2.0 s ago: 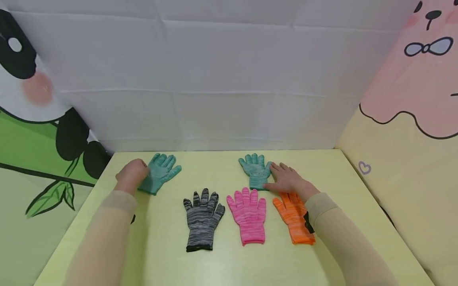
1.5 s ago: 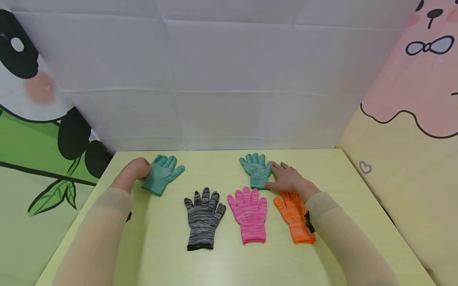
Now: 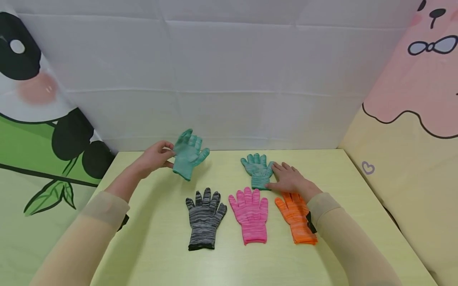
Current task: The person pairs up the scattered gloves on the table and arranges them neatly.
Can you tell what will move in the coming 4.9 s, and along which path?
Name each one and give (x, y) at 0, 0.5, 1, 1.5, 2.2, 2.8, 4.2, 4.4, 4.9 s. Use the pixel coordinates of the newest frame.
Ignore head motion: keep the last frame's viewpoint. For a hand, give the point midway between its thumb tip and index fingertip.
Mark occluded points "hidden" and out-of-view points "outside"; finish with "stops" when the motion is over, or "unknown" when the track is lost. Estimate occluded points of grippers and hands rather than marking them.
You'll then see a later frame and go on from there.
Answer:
teal work glove: (189, 155) (207, 152) (222, 155) (237, 152) (251, 156) (260, 159) (260, 168) stops
left hand: (169, 151) (186, 148) (201, 151) (218, 150) (233, 155) (243, 159) (241, 164) (241, 163) (247, 180)

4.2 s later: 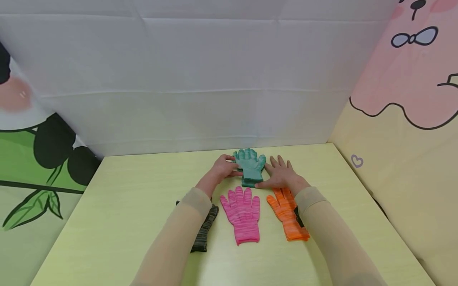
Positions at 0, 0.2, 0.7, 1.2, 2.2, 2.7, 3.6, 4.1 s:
left hand: (230, 161) (231, 161) (236, 177) (233, 178) (229, 182) (226, 183) (238, 183) (239, 184)

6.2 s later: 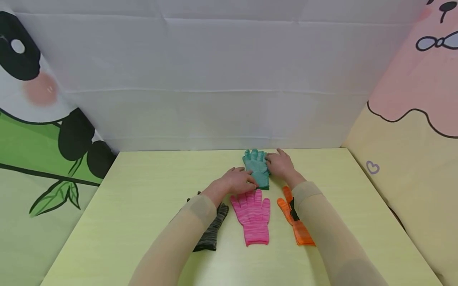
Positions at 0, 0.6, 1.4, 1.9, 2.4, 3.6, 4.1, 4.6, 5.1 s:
right hand: (260, 159) (263, 155) (259, 153) (259, 156) (263, 152) (254, 158) (250, 158) (248, 158) (242, 159)

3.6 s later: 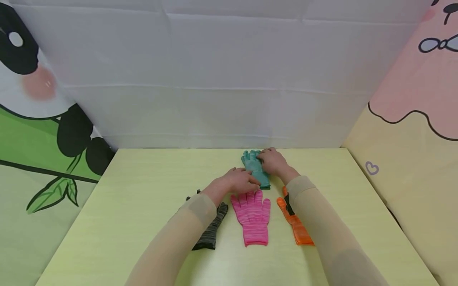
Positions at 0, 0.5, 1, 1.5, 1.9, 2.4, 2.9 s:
right hand: (254, 157) (250, 157) (248, 157) (242, 158) (254, 159) (258, 167) (260, 174)

